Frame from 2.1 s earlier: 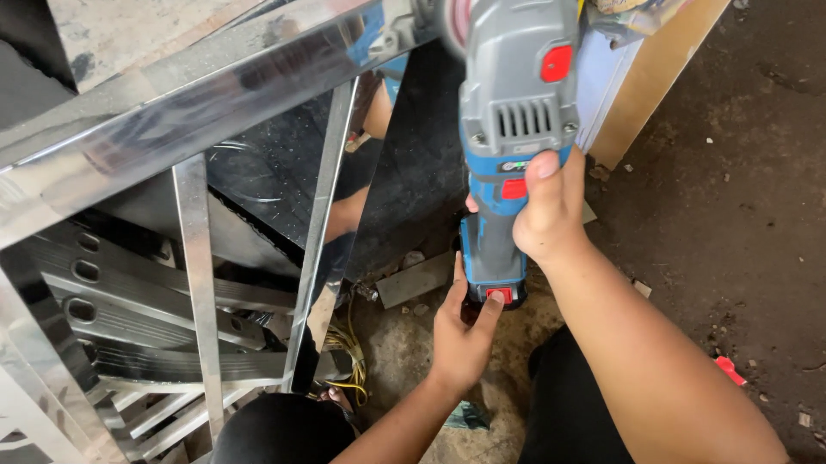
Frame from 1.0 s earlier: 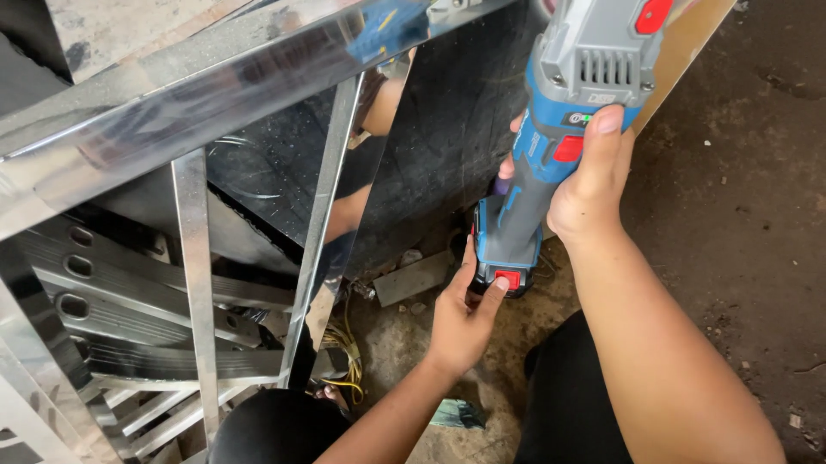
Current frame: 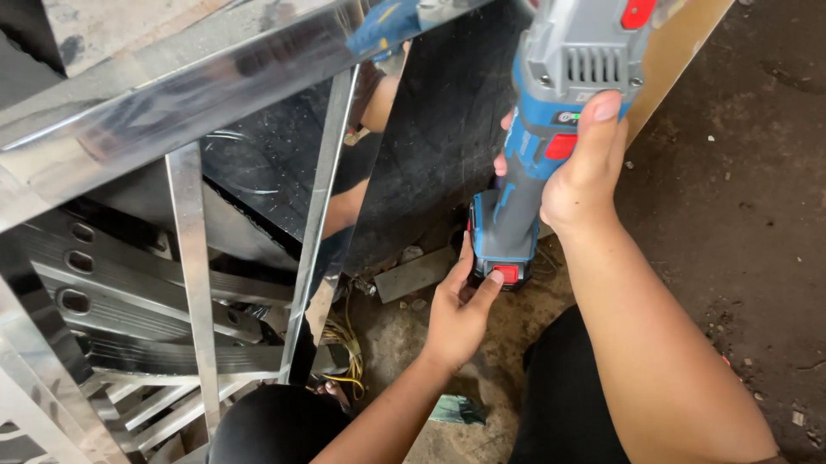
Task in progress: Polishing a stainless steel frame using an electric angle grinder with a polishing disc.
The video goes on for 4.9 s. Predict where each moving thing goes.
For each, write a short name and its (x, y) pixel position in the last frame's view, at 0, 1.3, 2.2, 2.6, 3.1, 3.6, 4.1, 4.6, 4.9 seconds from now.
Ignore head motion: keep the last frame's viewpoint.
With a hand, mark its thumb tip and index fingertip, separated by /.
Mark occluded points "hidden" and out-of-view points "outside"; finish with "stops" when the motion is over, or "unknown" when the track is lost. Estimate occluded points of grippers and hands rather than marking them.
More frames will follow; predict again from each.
blue and gray cordless angle grinder: (564, 112) (510, 154) (526, 139) (480, 175) (561, 114) (485, 163) (555, 103) (523, 120) (561, 101)
left hand: (493, 277)/(464, 234) (486, 282)/(455, 245) (487, 281)/(462, 243) (487, 290)/(459, 249) (498, 280)/(463, 235) (480, 288)/(447, 249) (490, 284)/(454, 243) stops
right hand: (614, 106)/(518, 115) (550, 138)/(489, 125) (549, 133)/(489, 136) (487, 172)/(462, 166) (597, 104)/(522, 108) (492, 156)/(463, 157) (587, 90)/(512, 92) (548, 103)/(479, 118) (600, 85)/(517, 95)

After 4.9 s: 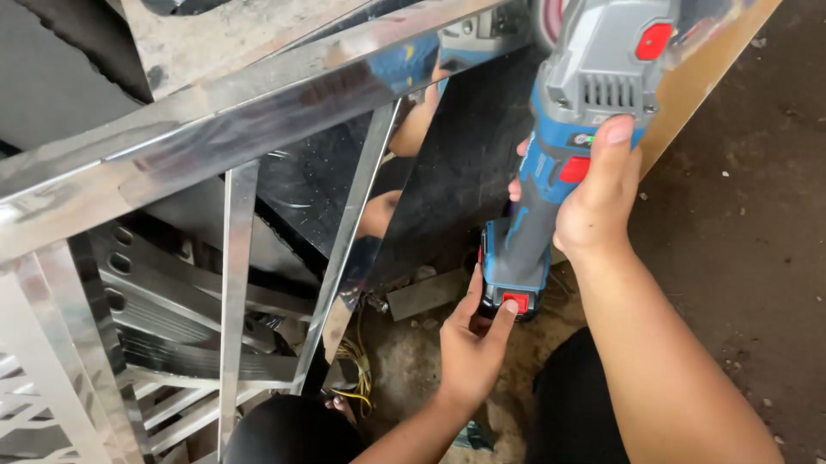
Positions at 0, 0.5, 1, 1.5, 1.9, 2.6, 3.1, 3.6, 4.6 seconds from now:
blue and gray cordless angle grinder: (582, 134) (521, 170) (555, 151) (548, 164) (553, 162) (493, 194) (454, 224) (503, 191) (488, 189)
left hand: (509, 306)/(476, 266) (501, 308)/(466, 274) (515, 313)/(479, 268) (506, 312)/(469, 263) (512, 317)/(475, 271) (486, 335)/(451, 290) (478, 340)/(435, 296) (488, 333)/(448, 287) (461, 319)/(440, 284)
right hand: (621, 122)/(542, 127) (536, 170)/(496, 149) (588, 147)/(517, 151) (582, 164)/(512, 148) (587, 163)/(514, 162) (510, 198)/(465, 185) (458, 232)/(432, 229) (516, 199)/(466, 190) (500, 197)/(450, 193)

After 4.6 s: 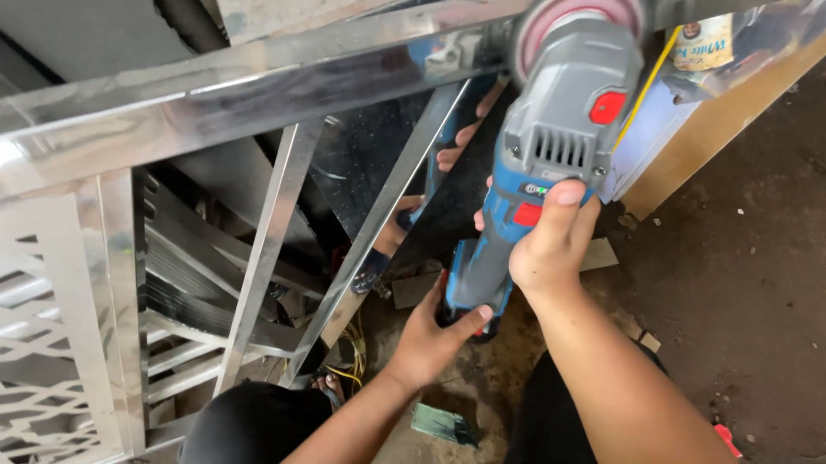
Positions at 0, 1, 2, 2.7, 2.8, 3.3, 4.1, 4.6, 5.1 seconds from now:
blue and gray cordless angle grinder: (538, 183) (508, 215) (546, 219) (522, 210) (512, 214) (542, 199) (535, 202) (494, 219) (458, 230)
left hand: (487, 308)/(464, 273) (485, 362)/(425, 270) (500, 354)/(443, 270) (499, 350)/(441, 267) (495, 349)/(436, 267) (505, 342)/(449, 259) (504, 340)/(449, 260) (491, 345)/(430, 271) (481, 348)/(413, 277)
right hand: (569, 186)/(503, 180) (531, 219)/(473, 204) (541, 249)/(487, 206) (511, 232)/(469, 231) (496, 233)/(458, 231) (532, 217)/(482, 228) (525, 223)/(483, 223) (482, 238)/(447, 255) (445, 252)/(423, 262)

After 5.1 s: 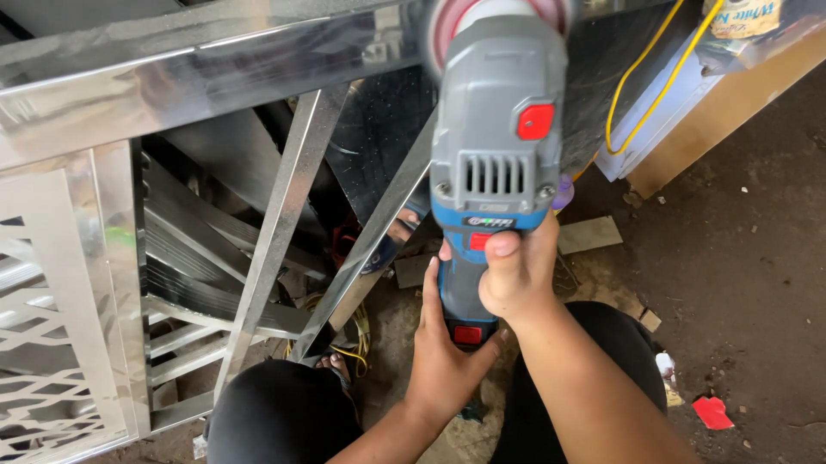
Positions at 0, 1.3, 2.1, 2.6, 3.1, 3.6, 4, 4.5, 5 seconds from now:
blue and gray cordless angle grinder: (488, 213) (431, 230) (507, 199) (428, 228) (477, 209) (468, 216) (413, 240) (497, 206) (450, 227)
left hand: (504, 333)/(431, 261) (481, 339)/(404, 266) (511, 330)/(435, 257) (481, 336)/(405, 262) (508, 327)/(433, 255) (501, 335)/(429, 261) (478, 338)/(404, 272) (509, 330)/(435, 260) (489, 336)/(415, 267)
right hand: (496, 241)/(453, 248) (446, 261)/(433, 193) (515, 226)/(462, 248) (444, 258)/(432, 184) (488, 240)/(476, 182) (478, 249)/(455, 198) (428, 270)/(417, 192) (497, 238)/(451, 251) (446, 260)/(422, 249)

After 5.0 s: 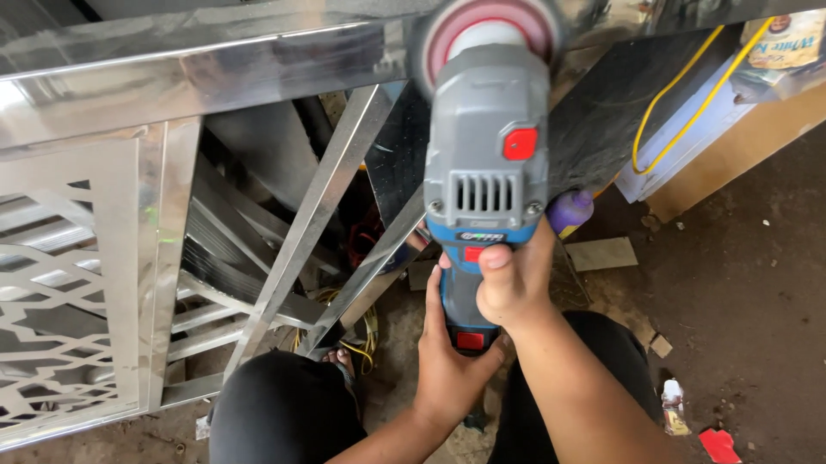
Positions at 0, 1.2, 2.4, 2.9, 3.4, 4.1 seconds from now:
blue and gray cordless angle grinder: (480, 227) (538, 209) (523, 211) (588, 183) (598, 184) (585, 186)
left hand: (507, 339)/(438, 265) (539, 338)/(469, 263) (530, 331)/(462, 266) (541, 323)/(481, 253) (542, 318)/(492, 255) (543, 320)/(480, 256)
right hand: (485, 252)/(454, 245) (555, 231)/(495, 246) (539, 234)/(490, 237) (608, 205)/(528, 211) (621, 205)/(538, 216) (607, 209)/(527, 230)

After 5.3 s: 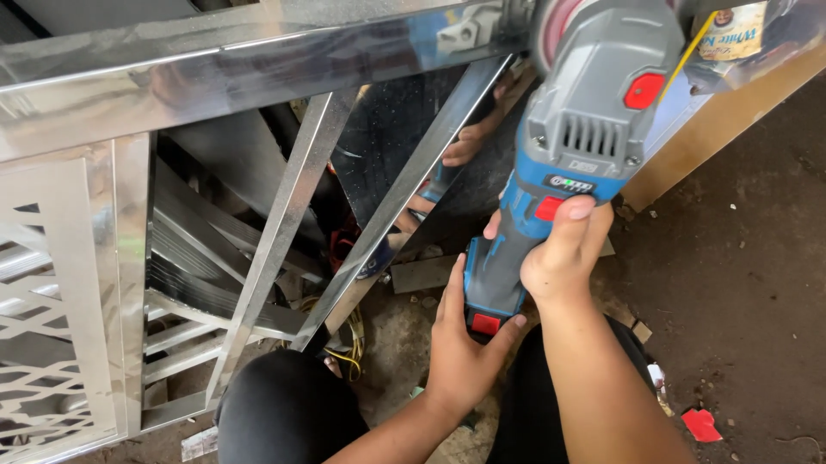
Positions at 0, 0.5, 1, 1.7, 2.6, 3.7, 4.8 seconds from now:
blue and gray cordless angle grinder: (565, 177) (467, 219) (561, 177) (485, 211) (482, 212) (528, 191) (485, 208)
left hand: (521, 320)/(459, 255) (497, 323)/(432, 267) (514, 316)/(457, 255) (496, 320)/(432, 264) (494, 322)/(431, 268) (502, 317)/(442, 252) (485, 298)/(461, 241)
right hand: (576, 198)/(504, 218) (478, 242)/(460, 211) (569, 198)/(504, 211) (492, 235)/(470, 189) (493, 236)/(456, 235) (539, 215)/(474, 224) (488, 236)/(462, 190)

